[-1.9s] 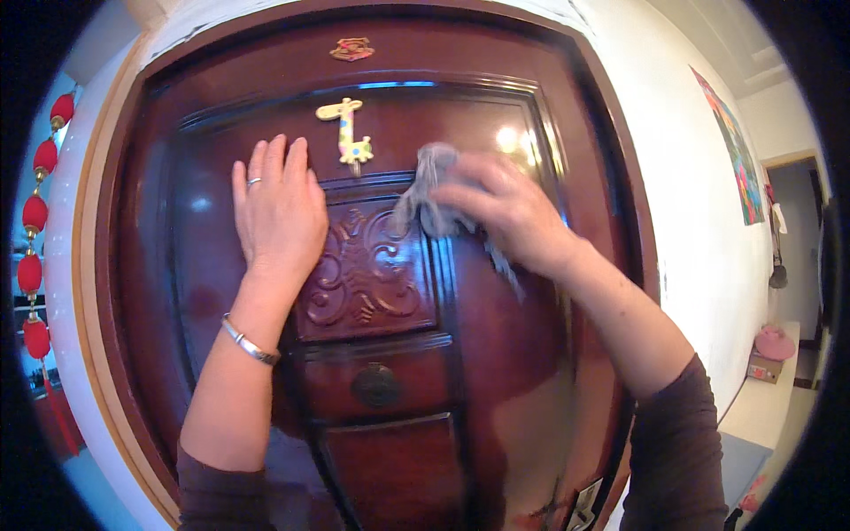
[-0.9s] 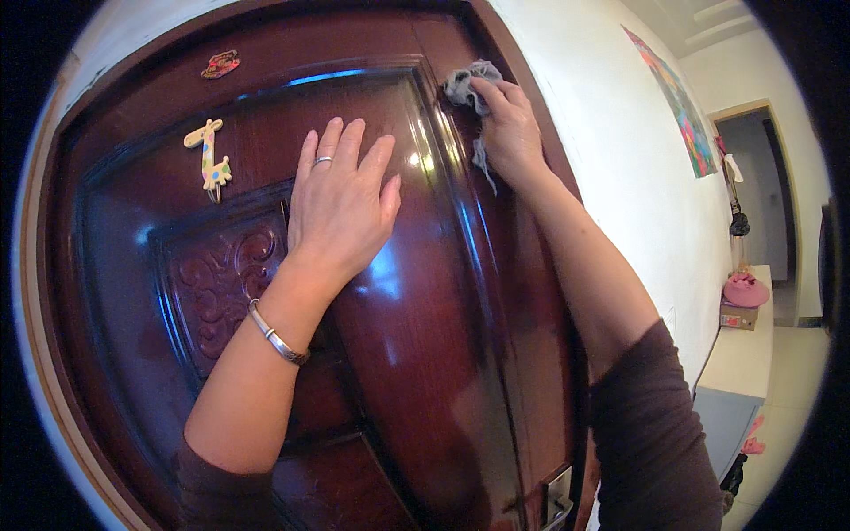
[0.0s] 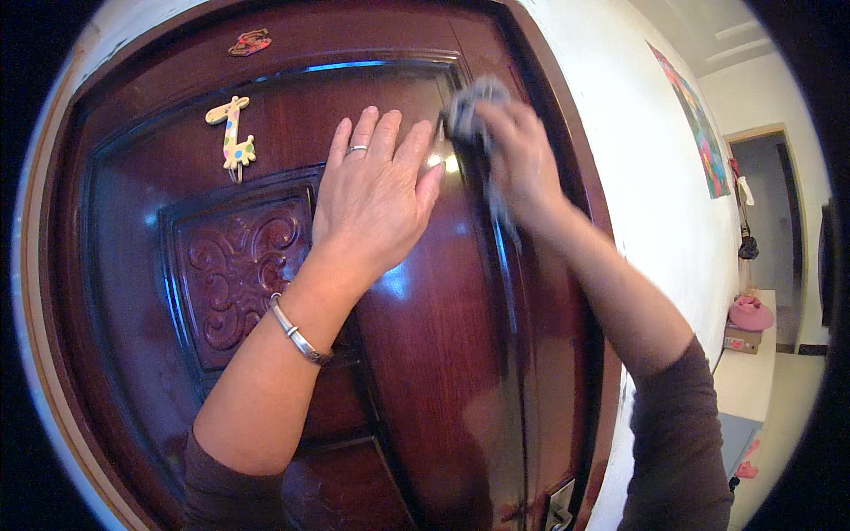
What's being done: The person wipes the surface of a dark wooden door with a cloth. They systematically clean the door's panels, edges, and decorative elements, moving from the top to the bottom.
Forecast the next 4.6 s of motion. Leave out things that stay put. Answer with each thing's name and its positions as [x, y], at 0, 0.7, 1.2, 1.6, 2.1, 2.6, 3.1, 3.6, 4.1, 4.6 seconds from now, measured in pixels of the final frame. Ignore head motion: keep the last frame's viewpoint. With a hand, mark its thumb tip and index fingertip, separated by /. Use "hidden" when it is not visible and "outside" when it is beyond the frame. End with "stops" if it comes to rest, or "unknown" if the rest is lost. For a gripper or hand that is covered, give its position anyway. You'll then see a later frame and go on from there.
gray cleaning cloth: [475, 109] [412, 300] [401, 133] [430, 429] [429, 397] [172, 161] [157, 276] [91, 269] [104, 171] [81, 344]
left hand: [432, 169]/[422, 121] [292, 215]/[291, 171] [258, 249]/[245, 197] [264, 245]/[247, 193] [208, 285]/[194, 240] [186, 315]/[171, 278] [158, 352]/[144, 333] [112, 360]/[88, 339] [104, 371]/[88, 352] [85, 363]/[66, 344]
right hand: [496, 144]/[477, 109] [445, 325]/[407, 308] [436, 157]/[406, 123] [459, 441]/[421, 443] [448, 415]/[422, 395] [201, 172]/[175, 149] [192, 302]/[155, 280] [106, 279]/[93, 277] [110, 181]/[102, 178] [98, 362]/[88, 353]

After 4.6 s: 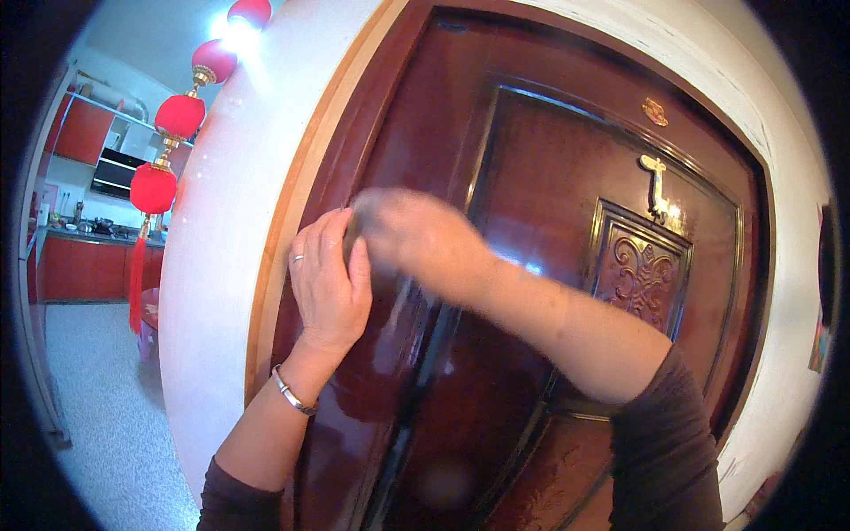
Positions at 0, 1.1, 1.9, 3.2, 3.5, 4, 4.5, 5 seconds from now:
gray cleaning cloth: [368, 223] [453, 108] [380, 180] [387, 64] [323, 186] [459, 63] [433, 56] [439, 38]
left hand: [358, 244]/[346, 211] [373, 244]/[351, 196] [359, 242]/[337, 201] [372, 247]/[339, 200] [367, 254]/[318, 202] [416, 173]/[408, 123] [407, 117]/[417, 66] [411, 114]/[420, 90]
right hand: [384, 254]/[372, 238] [476, 121]/[458, 103] [399, 191]/[389, 179] [410, 80]/[395, 63] [337, 213]/[334, 200] [459, 86]/[453, 73] [450, 71]/[438, 59] [449, 32]/[445, 24]

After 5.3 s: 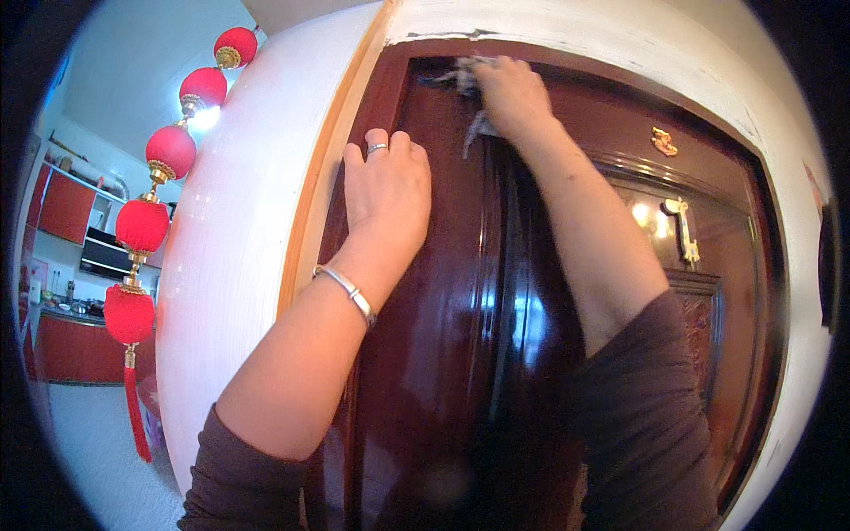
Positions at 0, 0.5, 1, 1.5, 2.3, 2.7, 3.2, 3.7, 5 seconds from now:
gray cleaning cloth: [469, 80] [426, 87] [546, 88] [426, 72] [570, 92] [493, 87] [548, 96] [697, 131] [623, 114]
left hand: [409, 180]/[407, 154] [401, 145]/[409, 114] [406, 143]/[413, 111] [412, 144]/[418, 117] [412, 148]/[428, 111] [394, 144]/[418, 111] [548, 123]/[533, 93] [609, 143]/[578, 115] [606, 128]/[598, 97]
right hand: [492, 85]/[482, 73] [453, 88]/[438, 74] [552, 90]/[549, 72] [437, 77]/[434, 68] [578, 95]/[568, 74] [523, 99]/[501, 81] [568, 111]/[548, 87] [704, 143]/[687, 120] [636, 122]/[618, 106]

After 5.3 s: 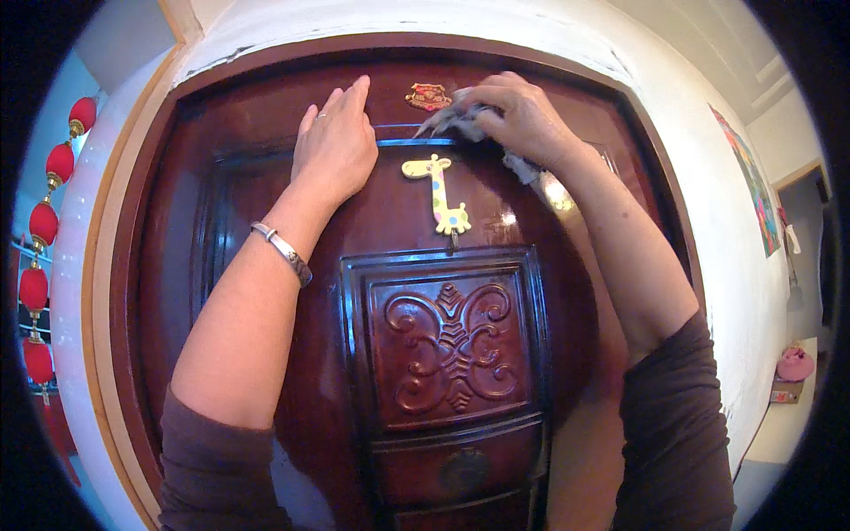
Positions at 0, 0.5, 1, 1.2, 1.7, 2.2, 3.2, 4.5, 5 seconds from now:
gray cleaning cloth: [467, 117] [439, 137] [469, 110] [491, 101] [492, 114] [460, 105] [527, 78] [597, 94] [624, 81]
left hand: [362, 117]/[360, 80] [354, 101]/[351, 74] [367, 103]/[357, 75] [378, 112]/[369, 88] [418, 126]/[402, 110] [471, 149]/[447, 87] [534, 150]/[503, 118] [536, 141]/[507, 121] [617, 172]/[603, 137]
right hand: [477, 113]/[460, 97] [454, 134]/[430, 120] [499, 114]/[460, 96] [517, 112]/[486, 84] [520, 117]/[493, 93] [479, 128]/[455, 101] [541, 82]/[528, 80] [610, 109]/[606, 103] [637, 95]/[629, 77]

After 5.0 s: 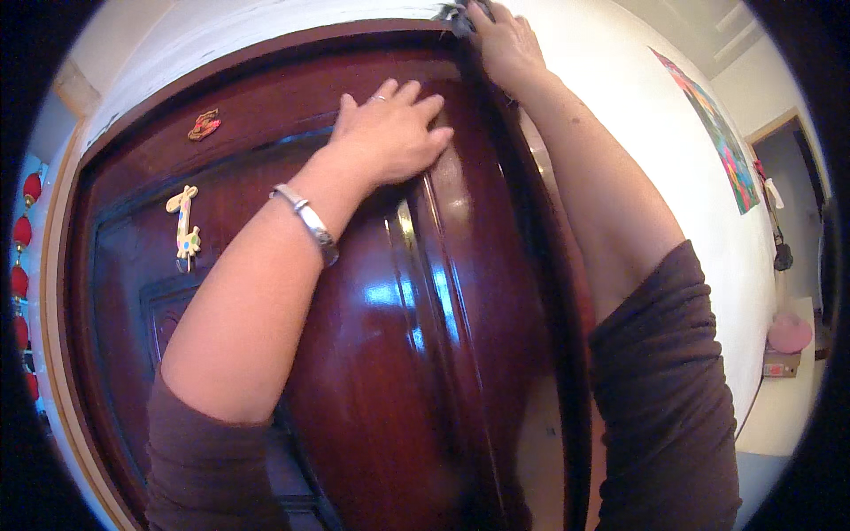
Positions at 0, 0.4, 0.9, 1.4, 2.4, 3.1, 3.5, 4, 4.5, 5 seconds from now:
gray cleaning cloth: [461, 19] [469, 57] [463, 47] [487, 135] [459, 66] [441, 132] [447, 84] [402, 122] [301, 140] [296, 160]
left hand: [441, 130]/[427, 92] [446, 134]/[429, 95] [459, 110]/[440, 76] [417, 121]/[388, 83] [401, 120]/[385, 87] [378, 120]/[354, 88] [382, 119]/[359, 89] [306, 76]/[295, 74] [257, 128]/[254, 125] [250, 156]/[249, 127]
right hand: [483, 29]/[469, 12] [501, 72]/[489, 57] [489, 54]/[477, 47] [523, 138]/[502, 120] [468, 61]/[464, 52] [458, 123]/[460, 117] [453, 62]/[453, 52] [422, 112]/[390, 95] [333, 135]/[300, 135] [314, 144]/[293, 141]

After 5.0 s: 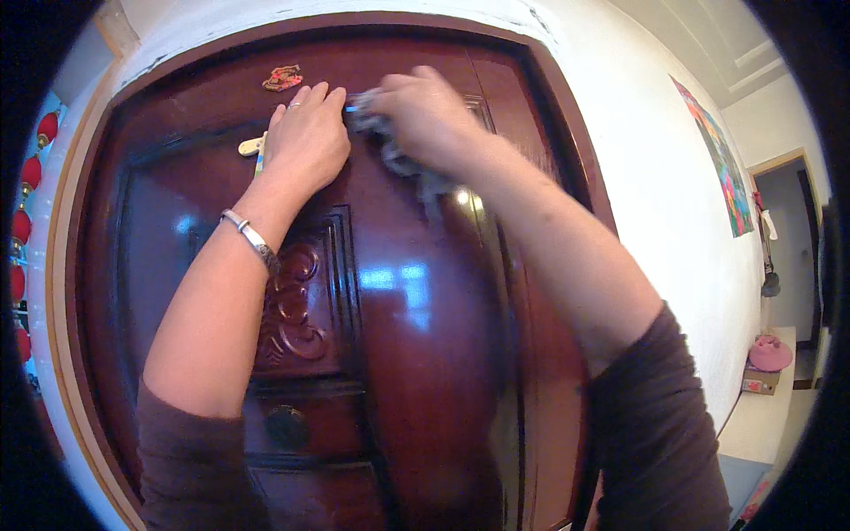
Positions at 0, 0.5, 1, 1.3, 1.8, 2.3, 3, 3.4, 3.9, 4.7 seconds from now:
gray cleaning cloth: [380, 130] [480, 179] [485, 167] [449, 375] [348, 170] [337, 108] [306, 143] [367, 92] [308, 83] [423, 62]
left hand: [334, 118]/[333, 91] [331, 126]/[331, 98] [359, 129]/[349, 97] [365, 128]/[353, 97] [281, 105]/[288, 93] [263, 134]/[272, 117] [265, 139]/[273, 125] [271, 140]/[278, 128] [269, 144]/[273, 132] [276, 139]/[277, 107]
right hand: [400, 119]/[378, 112] [511, 174]/[487, 160] [505, 169]/[486, 149] [470, 391]/[446, 374] [385, 205]/[358, 174] [360, 127]/[335, 100] [315, 150]/[299, 141] [391, 99]/[367, 78] [341, 87]/[315, 70] [439, 83]/[423, 54]

